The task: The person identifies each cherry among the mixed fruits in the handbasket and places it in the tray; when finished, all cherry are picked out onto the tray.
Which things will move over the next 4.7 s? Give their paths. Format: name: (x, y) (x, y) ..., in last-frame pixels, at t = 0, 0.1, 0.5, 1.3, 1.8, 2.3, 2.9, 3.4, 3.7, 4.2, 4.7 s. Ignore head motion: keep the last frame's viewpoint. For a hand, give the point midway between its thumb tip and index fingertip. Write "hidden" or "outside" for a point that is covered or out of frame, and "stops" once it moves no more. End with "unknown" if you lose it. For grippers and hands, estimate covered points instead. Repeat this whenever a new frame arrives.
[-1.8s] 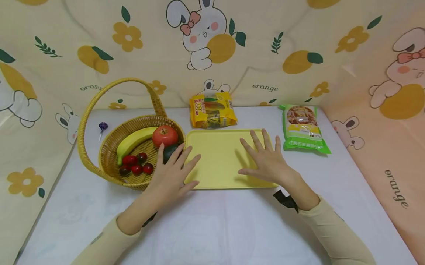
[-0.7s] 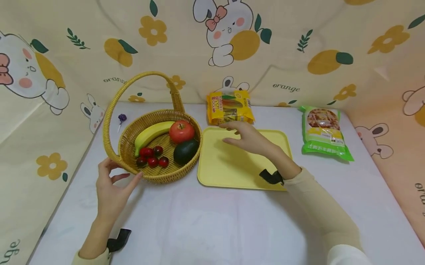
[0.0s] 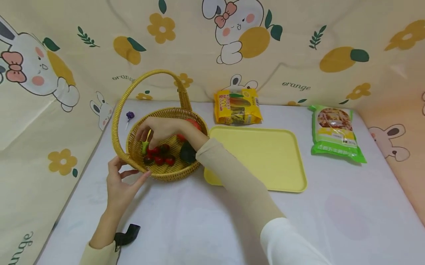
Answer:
red cherry: (155, 152) (155, 152) (153, 150) (150, 135) (221, 120) (222, 133) (219, 134) stops
right hand: (148, 145) (148, 147) (155, 150) (156, 135) (222, 121) (224, 135) (220, 134) (220, 130) (192, 120) (147, 144) (153, 150)

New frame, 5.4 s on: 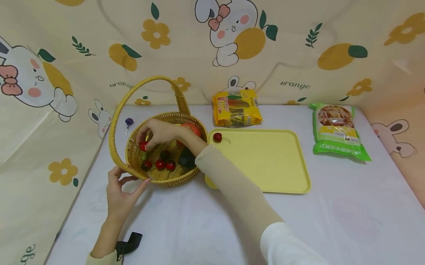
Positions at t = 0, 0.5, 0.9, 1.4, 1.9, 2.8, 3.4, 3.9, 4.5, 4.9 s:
red cherry: (143, 146) (227, 122) (240, 134) (240, 137) stops
dark red cherry: (147, 165) (147, 165) (147, 165) (147, 165) (147, 165) (147, 165) (145, 166) (144, 166) (140, 150) (184, 125)
right hand: (148, 146) (227, 124) (241, 135) (241, 139) (239, 135) (139, 160) (146, 165) (148, 169) (143, 152) (187, 127)

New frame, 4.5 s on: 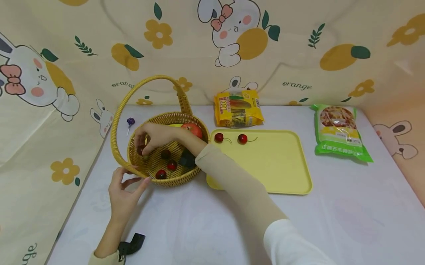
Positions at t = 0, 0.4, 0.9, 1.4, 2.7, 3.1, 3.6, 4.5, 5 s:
dark red cherry: (141, 149) (186, 125) (253, 130) (268, 137) stops
dark red cherry: (165, 154) (165, 154) (165, 154) (165, 154) (165, 154) (167, 154) (166, 154) (224, 146) (221, 153)
right hand: (145, 152) (189, 127) (253, 132) (269, 139) (161, 154) (162, 157) (165, 156) (225, 148) (223, 157)

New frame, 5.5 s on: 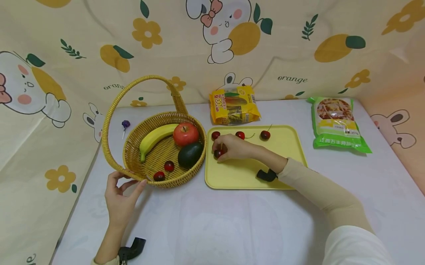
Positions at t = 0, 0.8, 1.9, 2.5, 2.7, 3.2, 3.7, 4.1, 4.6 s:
red cherry: (159, 176) (159, 176) (158, 176) (176, 118) (213, 124) (240, 146) (242, 152) (243, 153) (245, 150)
right hand: (219, 157) (155, 158) (160, 179) (177, 121) (213, 127) (242, 149) (245, 154) (245, 155) (238, 141)

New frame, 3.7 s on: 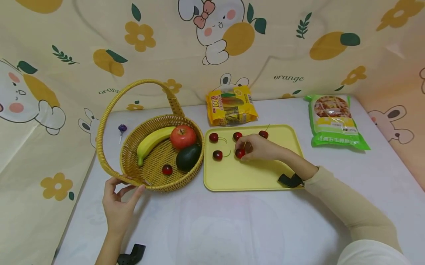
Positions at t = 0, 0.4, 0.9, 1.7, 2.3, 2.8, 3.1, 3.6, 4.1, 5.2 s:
red cherry: (167, 170) (167, 170) (167, 170) (167, 170) (166, 170) (166, 171) (156, 142) (241, 126) (265, 147) (265, 154)
right hand: (243, 155) (243, 156) (236, 142) (152, 165) (164, 173) (166, 171) (161, 145) (241, 126) (266, 146) (267, 152)

